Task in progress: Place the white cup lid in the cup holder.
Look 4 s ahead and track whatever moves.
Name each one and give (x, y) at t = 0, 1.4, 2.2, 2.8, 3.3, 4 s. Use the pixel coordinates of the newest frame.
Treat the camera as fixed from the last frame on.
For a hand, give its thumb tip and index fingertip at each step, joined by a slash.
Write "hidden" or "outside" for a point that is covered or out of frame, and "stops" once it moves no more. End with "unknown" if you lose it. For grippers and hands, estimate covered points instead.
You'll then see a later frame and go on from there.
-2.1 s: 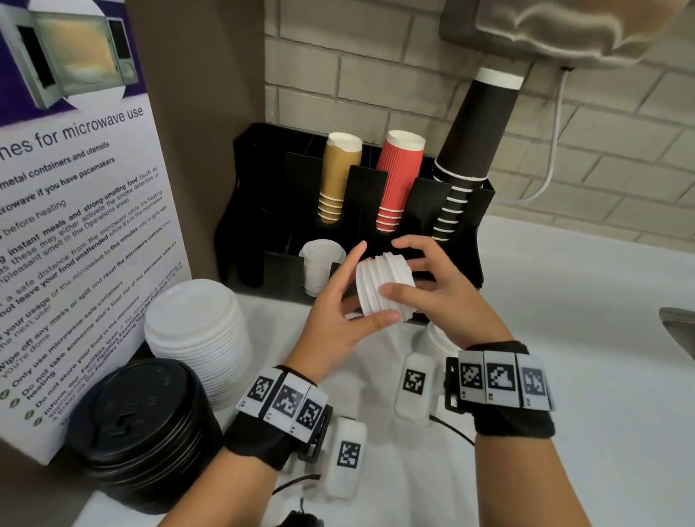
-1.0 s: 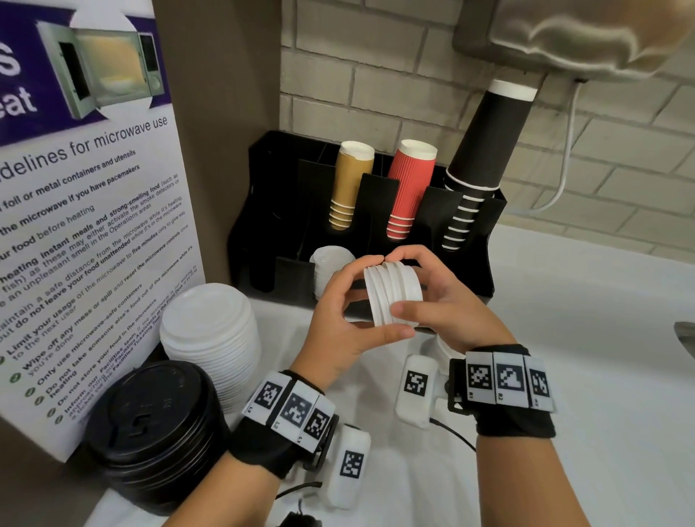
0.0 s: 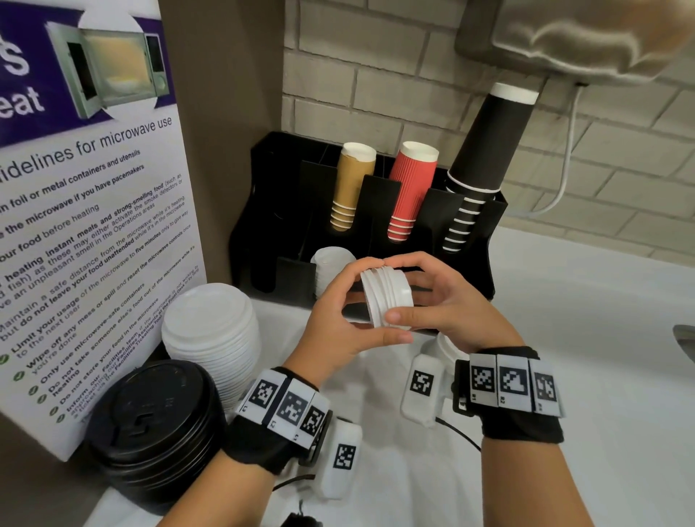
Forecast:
small stack of white lids: (387, 297) (362, 232) (322, 260) (330, 253) stops
small stack of white lids: hidden (347, 330) (347, 330) (342, 329) (359, 288) (357, 280)
left hand: (415, 337)/(389, 262) (351, 297)/(325, 256) (332, 278)/(309, 251) (327, 283)/(323, 256) (347, 268)/(357, 270) (330, 264)/(350, 256)
right hand: (385, 319)/(383, 265) (342, 244)/(356, 207) (330, 287)/(316, 239) (353, 333)/(348, 328) (384, 268)/(363, 250) (343, 314)/(342, 248)

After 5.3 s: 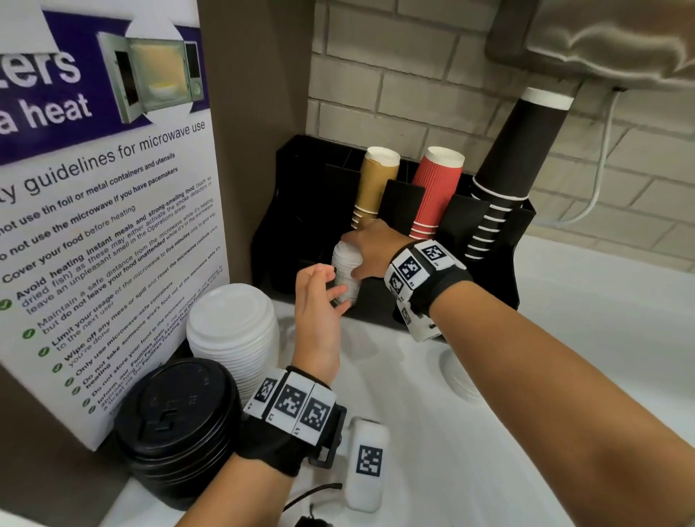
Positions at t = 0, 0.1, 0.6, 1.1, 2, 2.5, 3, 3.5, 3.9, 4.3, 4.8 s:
small stack of white lids: (457, 374) (457, 374) (457, 374) (473, 357) (416, 306) (397, 306) (394, 308) (394, 305) (397, 305) (399, 298) (394, 301)
left hand: (321, 268)/(334, 263) (321, 267)/(333, 263) (333, 271)/(342, 268) (357, 286)/(364, 284) (430, 333)/(403, 260) (430, 342)/(394, 260) (423, 338)/(400, 271) (423, 331)/(385, 272) (420, 326)/(396, 263) (411, 290)/(388, 250) (443, 350)/(391, 250)
right hand: (353, 274)/(345, 236) (353, 271)/(339, 233) (402, 248)/(413, 239) (458, 373)/(463, 334) (404, 316)/(405, 267) (384, 325)/(388, 272) (383, 326)/(387, 272) (382, 322)/(389, 271) (382, 317)/(391, 269) (385, 311)/(395, 264) (381, 309)/(385, 257)

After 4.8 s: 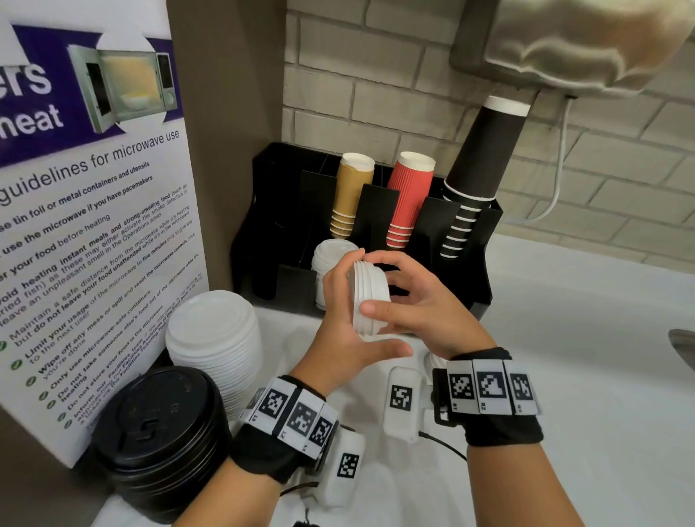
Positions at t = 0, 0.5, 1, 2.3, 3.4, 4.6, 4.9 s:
small stack of white lids: (369, 297) (359, 229) (328, 251) (340, 247) (340, 247) hidden hidden
small stack of white lids: hidden (441, 361) (441, 361) (443, 359) (396, 300) (334, 238) (333, 238)
left hand: (419, 343)/(368, 251) (354, 270)/(310, 233) (311, 271)/(330, 265) (346, 280)/(359, 282) (409, 338)/(387, 266) (310, 273)/(327, 264) (311, 273)/(328, 262)
right hand: (360, 308)/(362, 258) (345, 243)/(346, 204) (337, 279)/(323, 234) (436, 383)/(448, 344) (393, 325)/(389, 276) (346, 269)/(333, 229) (345, 263)/(341, 229)

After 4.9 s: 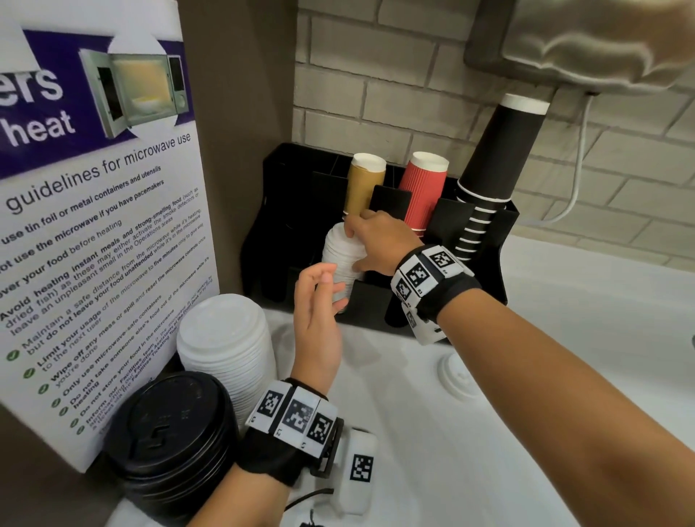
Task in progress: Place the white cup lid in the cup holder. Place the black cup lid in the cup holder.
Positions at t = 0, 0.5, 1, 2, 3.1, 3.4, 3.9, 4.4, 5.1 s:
small stack of white lids: (459, 376) (459, 376) (448, 372) (408, 306) (346, 234) stops
tall stack of black lids: (170, 449) (170, 449) (170, 449) (170, 449) (170, 449) (170, 449) (170, 449) (170, 449) (215, 475)
left hand: (322, 276)/(339, 266) (335, 273)/(346, 270) (357, 291)/(361, 279) (420, 346)/(398, 261) (328, 275)/(350, 273) (339, 277)/(362, 276) (366, 266)/(383, 263) (338, 305)/(306, 301) (203, 521)/(204, 397)
right hand: (355, 266)/(352, 232) (408, 245)/(426, 249) (442, 405)/(435, 355) (405, 332)/(400, 273) (348, 249)/(339, 222) (356, 260)/(349, 225) (358, 246)/(360, 214) (306, 430)/(293, 389) outside/(209, 430)

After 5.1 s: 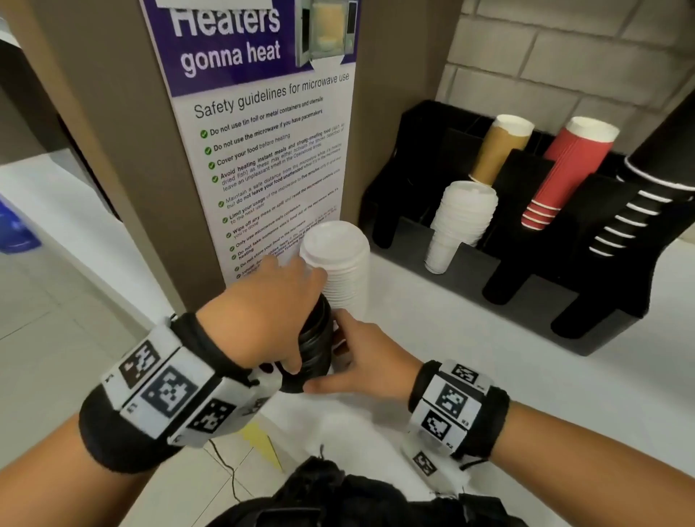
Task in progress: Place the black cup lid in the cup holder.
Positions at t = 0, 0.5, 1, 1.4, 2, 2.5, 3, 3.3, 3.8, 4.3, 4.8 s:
tall stack of black lids: (308, 346) (422, 336) (447, 285) (441, 268) stops
small stack of black lids: hidden hidden hidden (442, 249) (452, 227) (482, 204) (544, 197) (516, 258) (494, 281) hidden hidden
small stack of black lids: hidden hidden hidden hidden hidden hidden hidden hidden hidden (435, 250) (448, 234)
left hand: (296, 368)/(314, 289) (402, 348)/(440, 286) (445, 288)/(476, 237) (416, 205)/(429, 198) (425, 202)/(420, 179) (498, 257)/(474, 167) (462, 196)/(450, 153) (452, 196)/(452, 172) (446, 196)/(451, 178) (430, 193)/(433, 175) (428, 187)/(430, 170)
right hand: (303, 387)/(310, 317) (405, 370)/(413, 308) (425, 314)/(452, 268) (438, 271)/(440, 218) (440, 246)/(444, 192) (478, 234)/(476, 176) (521, 215)/(560, 168) (511, 278)/(527, 233) (492, 298)/(500, 283) (419, 281)/(441, 236) (433, 257)/(454, 215)

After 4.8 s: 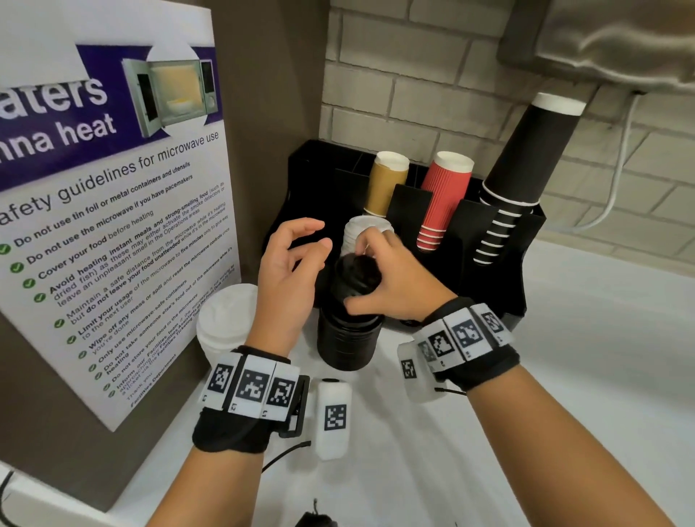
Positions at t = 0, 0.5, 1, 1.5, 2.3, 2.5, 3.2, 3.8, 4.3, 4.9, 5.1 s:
small stack of black lids: (355, 279) (386, 251) (388, 259) (396, 254) (409, 301) (406, 308) hidden hidden (416, 315) stops
small stack of black lids: hidden hidden hidden hidden hidden hidden (346, 302) (346, 300) (375, 263) (380, 267) (382, 268)
left hand: (326, 240)/(325, 223) (396, 288)/(367, 211) (403, 298)/(378, 217) (407, 295)/(377, 214) (342, 243)/(339, 224) (341, 244)/(340, 225) (328, 239)/(328, 223) (329, 240)/(327, 223) (396, 303)/(366, 219) (397, 306)/(376, 230) (402, 305)/(379, 229)
right hand: (345, 306)/(357, 259) (386, 260)/(382, 205) (399, 268)/(387, 219) (395, 272)/(392, 221) (413, 319)/(406, 278) (413, 328)/(402, 281) (332, 332)/(355, 290) (332, 332)/(351, 288) (369, 273)/(372, 228) (382, 289)/(375, 237) (378, 290)/(379, 237)

